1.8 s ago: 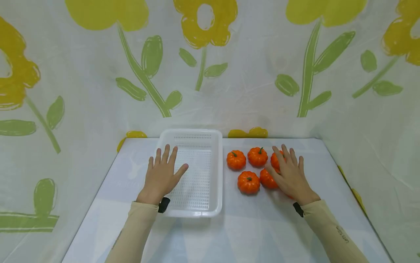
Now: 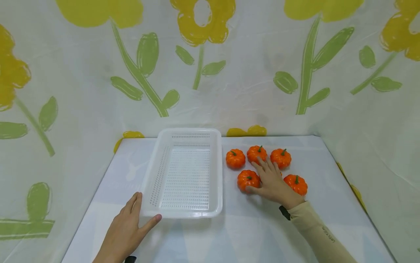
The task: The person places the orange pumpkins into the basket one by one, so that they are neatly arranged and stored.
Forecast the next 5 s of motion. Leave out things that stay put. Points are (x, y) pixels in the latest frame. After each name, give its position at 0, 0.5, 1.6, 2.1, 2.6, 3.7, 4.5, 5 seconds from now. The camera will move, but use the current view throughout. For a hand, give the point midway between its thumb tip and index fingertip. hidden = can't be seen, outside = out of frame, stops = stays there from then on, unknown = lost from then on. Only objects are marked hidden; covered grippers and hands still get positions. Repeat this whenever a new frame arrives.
small orange pumpkin: (248, 181) (248, 182) (247, 176) (245, 169) (229, 163) (170, 175) (168, 197) (168, 197)
right hand: (249, 176) (245, 182) (244, 177) (241, 169) (225, 164) (165, 178) (163, 199) (160, 198)

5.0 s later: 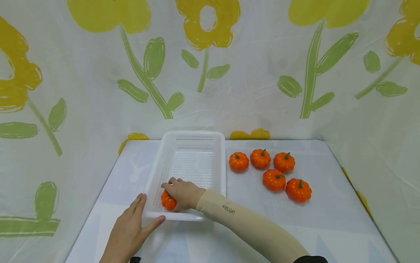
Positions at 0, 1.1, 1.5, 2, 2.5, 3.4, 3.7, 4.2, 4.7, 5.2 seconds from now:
small orange pumpkin: (299, 190) (299, 190) (299, 190) (299, 190) (299, 190) (298, 189) (298, 190) (299, 188) (299, 180) (291, 172)
right hand: (164, 200) (173, 187) (195, 179) (247, 171) (294, 180) (296, 186) (295, 188) (296, 187) (297, 179) (289, 172)

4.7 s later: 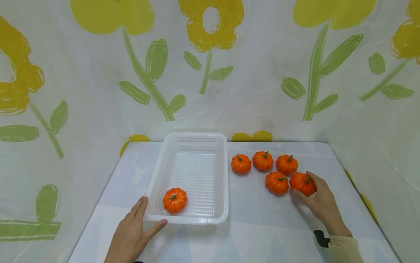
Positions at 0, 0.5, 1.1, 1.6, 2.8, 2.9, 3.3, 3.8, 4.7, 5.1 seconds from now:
small orange pumpkin: (303, 184) (295, 176) (281, 171) (257, 172) (209, 180) (207, 180) (201, 187) (198, 201) stops
right hand: (300, 182) (292, 175) (278, 171) (253, 172) (205, 183) (203, 184) (195, 189) (193, 203) (191, 201) (204, 182)

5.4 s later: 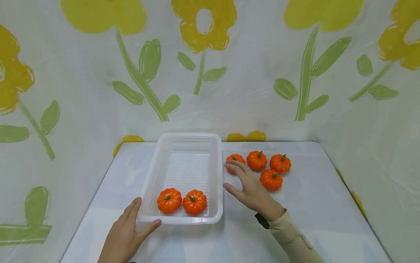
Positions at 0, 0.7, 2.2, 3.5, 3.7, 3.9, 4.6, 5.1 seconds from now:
small orange pumpkin: (271, 180) (271, 180) (270, 180) (256, 173) (250, 172) (242, 172) (223, 162) (203, 151)
right hand: (223, 176) (273, 178) (271, 181) (257, 174) (251, 174) (243, 173) (225, 163) (204, 152)

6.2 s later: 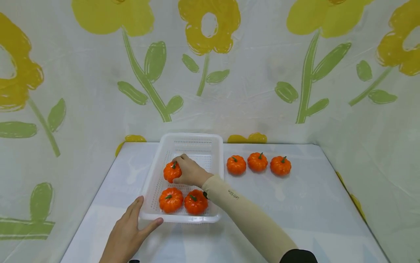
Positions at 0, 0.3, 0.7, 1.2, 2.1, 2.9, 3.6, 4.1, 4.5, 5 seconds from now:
right hand: (170, 173) (170, 175) (170, 177) (170, 177) (169, 173) (215, 158) (237, 163) stops

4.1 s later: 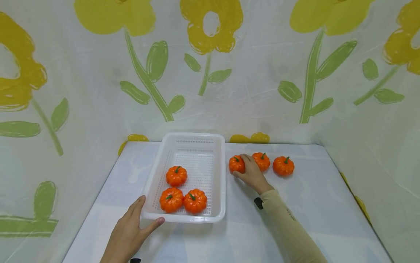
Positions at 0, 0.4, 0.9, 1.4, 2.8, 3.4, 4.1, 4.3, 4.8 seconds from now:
small orange pumpkin: (238, 165) (237, 165) (238, 164) (241, 155) (200, 165) (199, 177) stops
right hand: (236, 164) (236, 164) (236, 164) (240, 155) (198, 165) (194, 178) (193, 177) (193, 175) (198, 166)

